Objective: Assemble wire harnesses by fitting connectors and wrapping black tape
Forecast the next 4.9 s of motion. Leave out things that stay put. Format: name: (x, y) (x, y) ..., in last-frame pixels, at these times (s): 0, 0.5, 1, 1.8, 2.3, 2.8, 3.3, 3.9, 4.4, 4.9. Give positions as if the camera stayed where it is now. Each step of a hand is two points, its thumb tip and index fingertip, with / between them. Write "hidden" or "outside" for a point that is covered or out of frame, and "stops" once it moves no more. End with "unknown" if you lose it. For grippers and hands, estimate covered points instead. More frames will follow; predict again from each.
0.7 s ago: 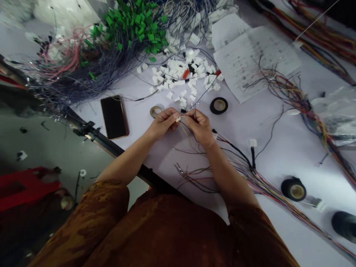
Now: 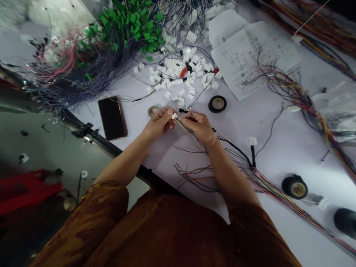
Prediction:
left hand: (175, 109)/(176, 116) (180, 115)/(177, 120) (178, 113)/(176, 117) (176, 111)/(178, 117) (180, 116)/(179, 120) (176, 114)/(178, 113) (175, 111)/(176, 115) (178, 113)/(176, 119) (179, 116)/(178, 116) (176, 112)/(175, 116)

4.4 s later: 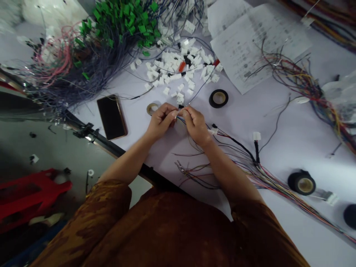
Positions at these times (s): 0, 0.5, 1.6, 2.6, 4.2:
multicolored wire harness: (248, 166) (248, 167) (249, 166) (248, 166) (235, 176)
black tape roll: (302, 182) (302, 182) (302, 182) (302, 182) (330, 212)
small white connector: (176, 114) (175, 114) (176, 115) (176, 117) (158, 121)
left hand: (177, 113)/(177, 113) (174, 109)/(174, 113) (176, 113)/(176, 115) (178, 113)/(176, 119) (156, 116)/(159, 121)
right hand: (181, 112)/(180, 119) (179, 112)/(180, 116) (182, 113)/(182, 119) (179, 119)/(182, 124) (303, 177)/(306, 173)

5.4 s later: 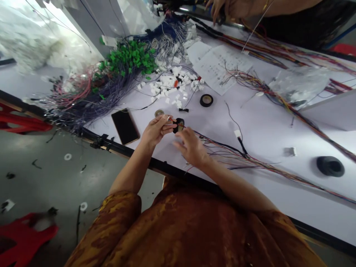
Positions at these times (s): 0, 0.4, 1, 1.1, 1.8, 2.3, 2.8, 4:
multicolored wire harness: (236, 156) (238, 159) (237, 159) (237, 160) (246, 163) (248, 163) (250, 166) (253, 170)
black tape roll: (179, 125) (188, 132) (197, 126) (197, 128) (208, 141) (207, 148) (221, 139) (226, 142)
small white connector: (167, 118) (166, 118) (170, 121) (170, 121) (164, 122) (168, 119) (180, 121) (172, 127)
left hand: (169, 113)/(172, 117) (167, 116)/(169, 120) (169, 119)/(172, 121) (180, 127)/(180, 123) (182, 121)/(184, 126) (186, 116)/(186, 122) (204, 133)/(201, 131) (204, 137)/(202, 136)
right hand: (174, 138)/(176, 134) (185, 135)/(184, 124) (201, 127)/(199, 119) (200, 128)/(199, 118) (200, 139)/(200, 128) (199, 151)/(200, 140) (222, 133)/(219, 127) (223, 137)/(224, 131)

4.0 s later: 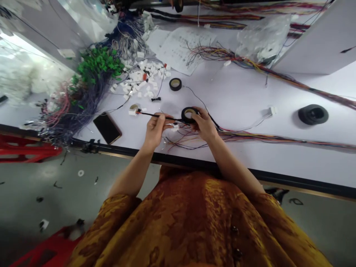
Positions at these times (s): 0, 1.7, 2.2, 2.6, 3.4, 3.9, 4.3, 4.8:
multicolored wire harness: (221, 134) (194, 132) (203, 130) (203, 135) (201, 138) (210, 129) (218, 131) (210, 127)
black tape roll: (190, 115) hidden (207, 111) (210, 119) (205, 121) (237, 99) (239, 105) (239, 105)
small white connector: (132, 112) (164, 101) (177, 58) (178, 68) (176, 56) (143, 93) (146, 82) (170, 82)
left hand: (166, 114)/(169, 116) (189, 117)/(192, 116) (201, 113)/(197, 113) (202, 117)/(198, 117) (200, 112)/(195, 116) (188, 112)/(189, 116) (176, 113)/(176, 115) (156, 105)/(156, 109)

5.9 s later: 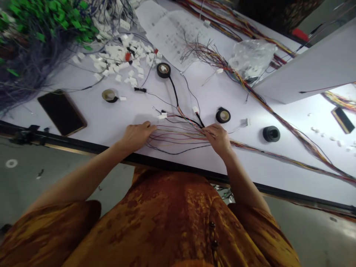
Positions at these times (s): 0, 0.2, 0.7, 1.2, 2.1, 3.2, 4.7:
multicolored wire harness: (199, 133) (199, 134) (199, 131) (200, 130) (192, 124) (194, 121) (193, 119)
small white connector: (164, 69) (164, 69) (164, 69) (138, 74) (134, 74) (140, 70) (141, 69)
small white connector: hidden hidden hidden hidden (124, 83) (140, 95) (144, 99)
left hand: (150, 132)/(156, 129) (149, 133)/(150, 125) (164, 99)/(166, 102) (151, 94)/(157, 98) (128, 91)/(128, 86) (140, 93)/(139, 92) (144, 94)/(143, 99)
right hand: (206, 131)/(202, 131) (204, 131)/(201, 128) (192, 113)/(192, 116) (173, 97)/(174, 100) (150, 94)/(152, 98) (151, 92)/(154, 97) (147, 97)/(153, 104)

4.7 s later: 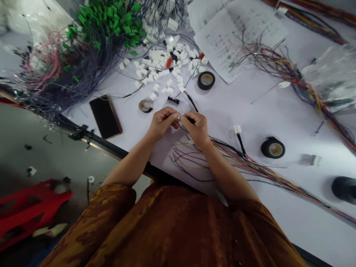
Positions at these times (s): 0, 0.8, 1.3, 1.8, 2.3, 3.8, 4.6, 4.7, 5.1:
multicolored wire harness: (234, 156) (234, 157) (234, 157) (236, 157) (235, 158) (234, 170) (239, 176) (240, 174) (241, 174)
black tape roll: (273, 148) (273, 148) (273, 148) (273, 148) (273, 148) (182, 137) (197, 117) (198, 118) (204, 121)
small white connector: (179, 117) (177, 115) (176, 116) (178, 119) (174, 117) (173, 116) (168, 123) (167, 117) (169, 121)
left hand: (180, 114)/(177, 116) (178, 112)/(177, 115) (177, 110)/(175, 116) (179, 115)/(177, 119) (176, 113)/(174, 116) (171, 109)/(175, 114) (177, 122)/(175, 124) (173, 114)/(171, 118) (175, 119)/(174, 121)
right hand: (182, 116)/(187, 125) (183, 114)/(183, 119) (182, 117)/(184, 123) (182, 118)/(183, 125) (180, 121)/(179, 125) (176, 142)/(179, 130) (196, 117)/(200, 108) unknown

